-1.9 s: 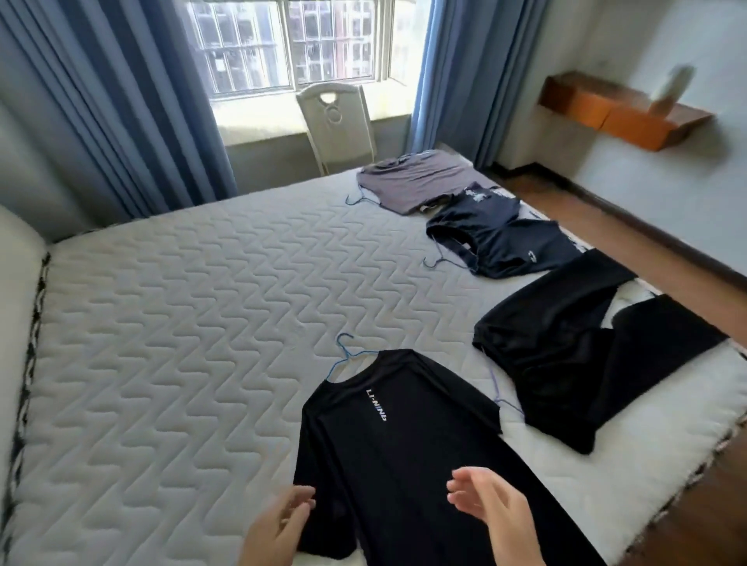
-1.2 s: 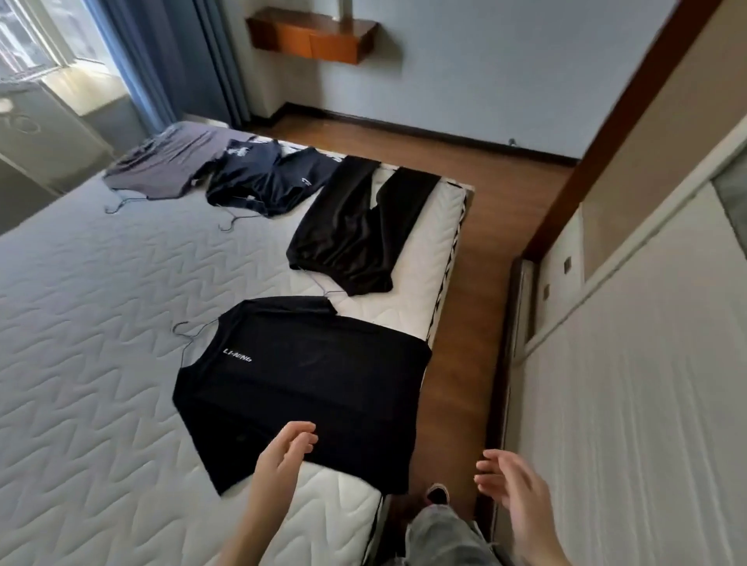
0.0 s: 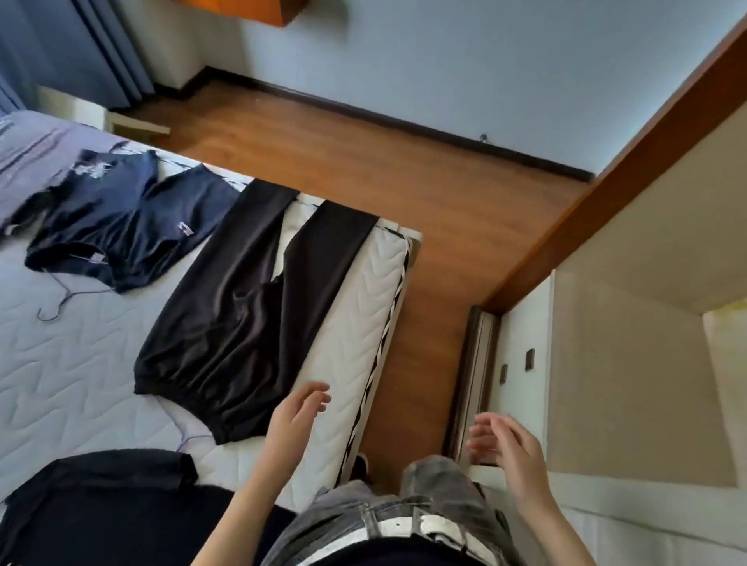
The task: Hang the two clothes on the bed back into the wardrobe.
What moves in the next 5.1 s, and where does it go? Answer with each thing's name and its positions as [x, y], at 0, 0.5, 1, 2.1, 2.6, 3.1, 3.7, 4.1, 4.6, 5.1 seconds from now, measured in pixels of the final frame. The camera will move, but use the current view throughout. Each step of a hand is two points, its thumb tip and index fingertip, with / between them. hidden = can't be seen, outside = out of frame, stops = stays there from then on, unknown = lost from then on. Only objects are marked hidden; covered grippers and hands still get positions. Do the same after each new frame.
navy shorts on hanger: [128, 222] [128, 222] [128, 222] [128, 222] [128, 222] [128, 222] [128, 222] [128, 222] [130, 253] [132, 264]
left hand: [322, 395]/[334, 394] [395, 234]/[405, 235] [396, 145]/[402, 144] [360, 85]/[363, 80] [263, 59]/[265, 55] [249, 67]/[245, 67] [221, 112]/[214, 107] [166, 177]/[163, 177] [167, 300]/[164, 314] [156, 330]/[153, 340]
right hand: [493, 421]/[475, 425] [537, 236]/[525, 237] [492, 108]/[484, 111] [369, 35]/[368, 39] [283, 12]/[284, 17] [167, 16]/[170, 22] [122, 73]/[124, 77] [69, 155]/[72, 161] [72, 289]/[78, 288] [68, 300]/[83, 301]

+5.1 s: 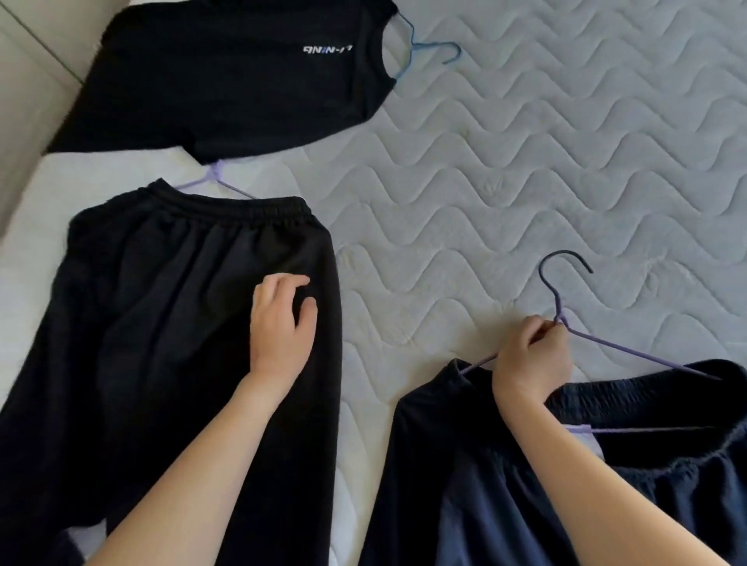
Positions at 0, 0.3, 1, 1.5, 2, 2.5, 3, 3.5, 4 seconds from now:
black long pants on hanger: [175, 385] [175, 385] [167, 450] [158, 518] hidden hidden hidden hidden hidden
navy shorts on hanger: [560, 490] [475, 431] [529, 480] [582, 528] outside hidden hidden hidden hidden
left hand: [310, 300]/[309, 281] [274, 207]/[262, 197] unknown

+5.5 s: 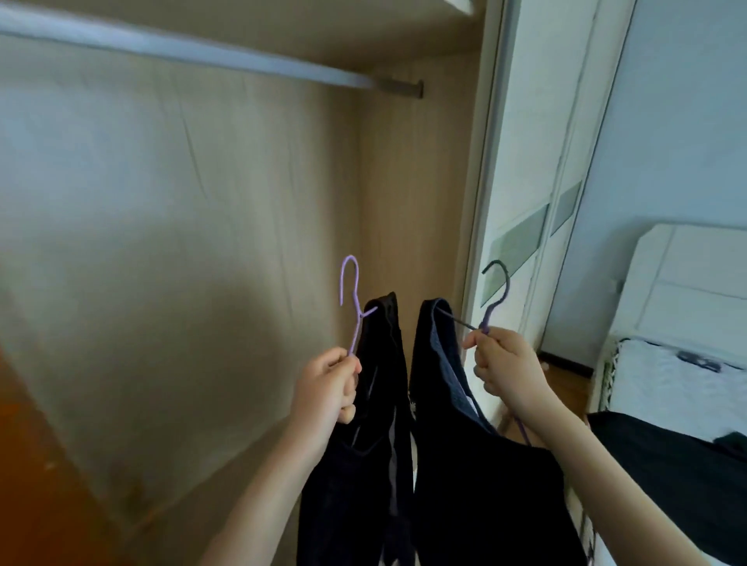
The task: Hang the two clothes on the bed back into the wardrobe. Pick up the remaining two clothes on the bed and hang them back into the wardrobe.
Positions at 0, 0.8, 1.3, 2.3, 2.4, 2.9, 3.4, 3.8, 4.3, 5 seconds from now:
black long pants on hanger: [356, 467] [357, 248] [344, 222] [354, 192] [358, 194] [362, 207] [360, 214] [362, 216] [393, 230] hidden
navy shorts on hanger: [479, 473] [400, 238] [385, 211] [396, 210] [400, 212] [405, 215] [403, 221] [401, 218] [425, 208] hidden
left hand: [351, 364]/[354, 373] [344, 183]/[354, 184] [334, 183]/[341, 183] [355, 116]/[360, 111] [355, 124]/[359, 118] [367, 138]/[372, 133] [364, 138]/[370, 133] [369, 133]/[375, 137] [365, 292]/[361, 288] outside
right hand: [483, 339]/[467, 346] [400, 123]/[396, 125] [391, 113]/[385, 114] [388, 127]/[379, 129] [390, 127]/[379, 129] [395, 127]/[389, 128] [397, 127]/[393, 126] [405, 109]/[401, 105] [399, 310]/[393, 307] outside

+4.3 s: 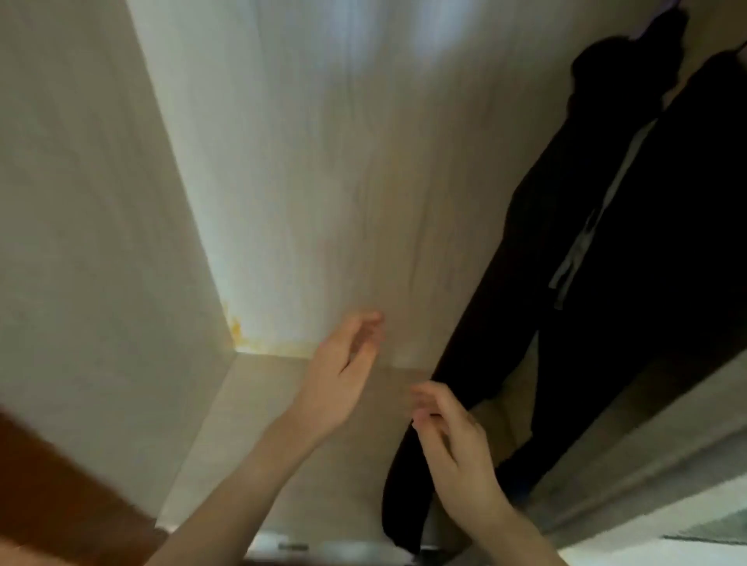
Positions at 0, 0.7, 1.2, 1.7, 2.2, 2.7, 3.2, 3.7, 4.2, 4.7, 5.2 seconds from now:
left hand: [379, 334]/[390, 322] outside outside unknown
right hand: [414, 405]/[402, 392] outside outside outside unknown

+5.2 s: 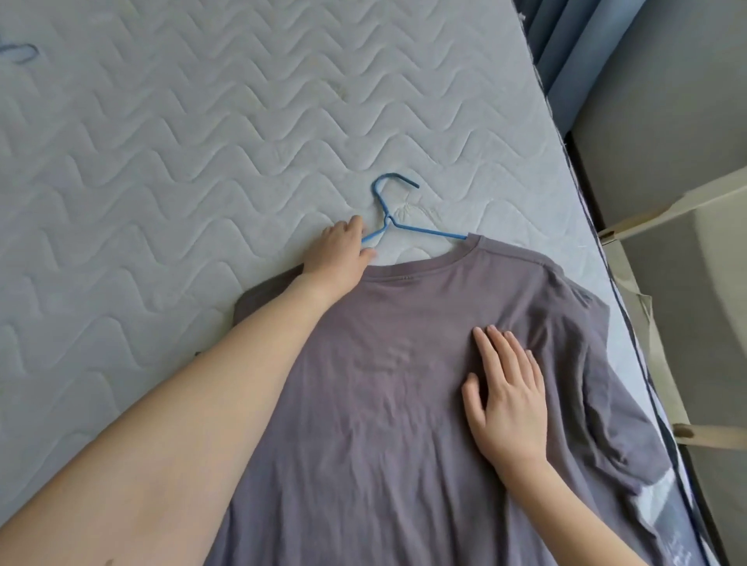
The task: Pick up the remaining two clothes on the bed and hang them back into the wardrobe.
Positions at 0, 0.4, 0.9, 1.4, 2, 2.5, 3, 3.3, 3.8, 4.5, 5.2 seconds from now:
gray-purple T-shirt on hanger: [420, 403] [417, 432] hidden hidden hidden hidden hidden hidden hidden outside outside
left hand: [370, 245]/[355, 238] [390, 246]/[384, 276] unknown

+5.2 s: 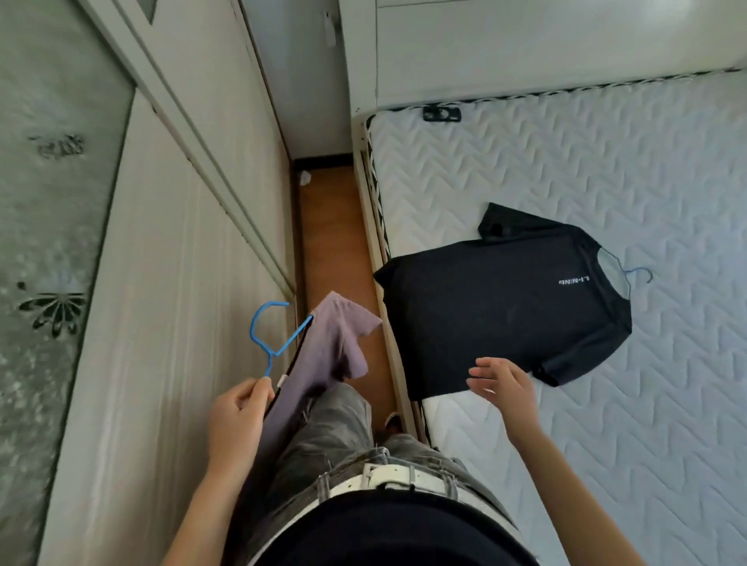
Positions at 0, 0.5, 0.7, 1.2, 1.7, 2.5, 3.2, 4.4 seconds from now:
black Li-Ning T-shirt on hanger: [502, 306] [502, 306] [502, 306] [502, 306] [501, 318] [488, 271] [462, 315] outside
gray-purple T-shirt on hanger: [309, 379] [305, 232] [340, 203] [473, 175] [484, 183] [453, 130] [463, 112] outside
left hand: [267, 379]/[271, 402] [302, 206]/[298, 220] [341, 165]/[340, 175] [474, 168]/[471, 179] [493, 194]/[495, 201] [450, 105]/[447, 116] [493, 102]/[476, 112] outside
right hand: [491, 368]/[476, 366] [478, 263]/[465, 262] [514, 255]/[502, 252] [610, 249]/[602, 243] [616, 255]/[614, 249] [618, 194]/[599, 190] [544, 291]/[528, 270] outside

